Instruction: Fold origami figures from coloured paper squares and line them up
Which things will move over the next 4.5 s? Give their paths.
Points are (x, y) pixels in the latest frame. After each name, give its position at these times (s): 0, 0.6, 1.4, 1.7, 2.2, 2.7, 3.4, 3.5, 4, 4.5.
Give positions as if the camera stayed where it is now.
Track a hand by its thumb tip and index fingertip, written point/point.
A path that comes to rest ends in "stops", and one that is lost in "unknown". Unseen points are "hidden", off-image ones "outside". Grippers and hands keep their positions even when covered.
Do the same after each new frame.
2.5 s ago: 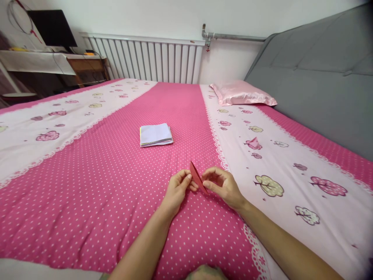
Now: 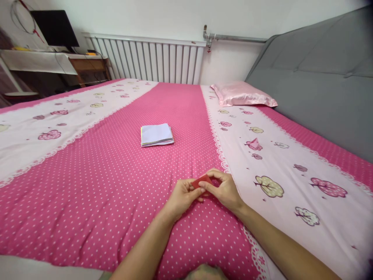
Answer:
red origami paper figure: (202, 182) (205, 188) (205, 196) (197, 187) (198, 186) (199, 185) (202, 184) (202, 184) (203, 191) (199, 186)
left hand: (209, 188)/(210, 187) (211, 192)/(212, 192) (204, 184)/(201, 200) (196, 176)/(199, 185) (196, 176)/(198, 187) (195, 184)/(206, 182) (203, 181)/(209, 184) (203, 181)/(209, 185) (205, 186)/(208, 194) (199, 180)/(197, 181)
right hand: (200, 182)/(201, 180) (206, 175)/(206, 183) (202, 180)/(203, 186) (207, 185)/(199, 178) (203, 189)/(194, 184) (200, 183)/(197, 181) (204, 177)/(207, 176) (204, 178)/(209, 174) (203, 181)/(204, 183) (202, 181)/(205, 183)

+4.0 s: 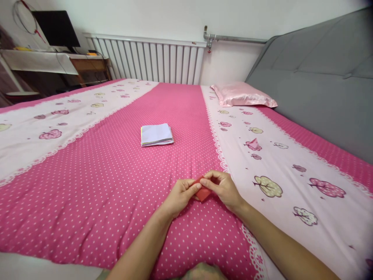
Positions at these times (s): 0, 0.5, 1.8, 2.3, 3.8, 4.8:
red origami paper figure: (202, 191) (198, 185) (199, 175) (196, 179) (199, 182) (196, 191)
left hand: (204, 185)/(207, 194) (198, 179)/(197, 180) (199, 179)/(199, 181) (201, 183)/(199, 176) (202, 182)/(201, 179) (199, 178)/(195, 191)
right hand: (202, 180)/(203, 183) (201, 181)/(204, 182) (199, 182)/(198, 177) (203, 179)/(202, 175) (201, 179)/(201, 180) (199, 184)/(200, 186)

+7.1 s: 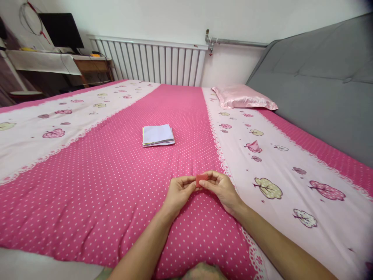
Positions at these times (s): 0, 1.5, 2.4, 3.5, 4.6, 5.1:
red origami paper figure: (201, 180) (198, 178) (198, 182) (193, 187) (198, 186) (197, 189)
left hand: (202, 183)/(204, 181) (203, 183)/(198, 183) (197, 182)/(200, 180) (198, 188)/(200, 187) (188, 184)/(194, 180) (190, 184)/(196, 184)
right hand: (200, 183)/(202, 178) (201, 181)/(198, 178) (200, 185)/(198, 184) (200, 186)/(198, 187) (204, 185)/(201, 183) (200, 186)/(198, 185)

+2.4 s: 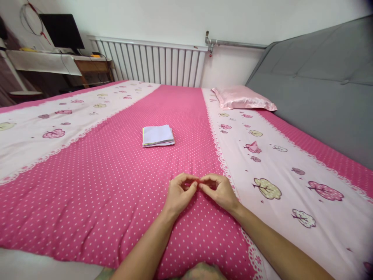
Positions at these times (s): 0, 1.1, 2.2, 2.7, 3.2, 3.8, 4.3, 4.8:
left hand: (196, 182)/(199, 180) (197, 188)/(200, 187) (188, 184)/(193, 181) (190, 185)/(196, 184) (191, 185)/(196, 184) (190, 186)/(196, 182) (196, 188)/(197, 185) (190, 183)/(194, 182)

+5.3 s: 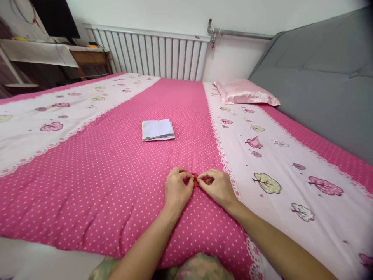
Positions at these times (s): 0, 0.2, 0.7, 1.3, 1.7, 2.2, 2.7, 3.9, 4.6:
left hand: (191, 177)/(194, 178) (191, 177)/(194, 178) (194, 179)/(197, 178) (195, 179)/(198, 178) (195, 180)/(198, 180) (196, 180)/(199, 181) (193, 180)/(193, 181) (192, 181)/(197, 174) (177, 171)/(182, 165)

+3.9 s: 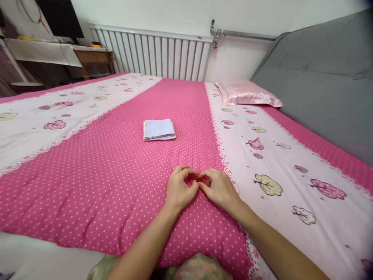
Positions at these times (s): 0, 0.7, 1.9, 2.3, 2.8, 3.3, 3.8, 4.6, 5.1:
red origami paper figure: (198, 178) (196, 175) (267, 138) (263, 140) stops
left hand: (192, 181)/(197, 175) (177, 171)/(182, 165) (180, 167)/(184, 166) (181, 166)/(185, 168) (183, 166)/(186, 168) (183, 166)/(187, 168) (184, 166)/(187, 169) (183, 167)/(188, 170) (181, 171)/(187, 173)
right hand: (199, 181)/(199, 180) (205, 180)/(202, 180) (270, 142)/(272, 141) (266, 142)/(269, 141) (267, 142)/(271, 141) (258, 145)/(262, 146) (254, 144)/(258, 145) (254, 142)/(266, 140) (218, 133)/(221, 129)

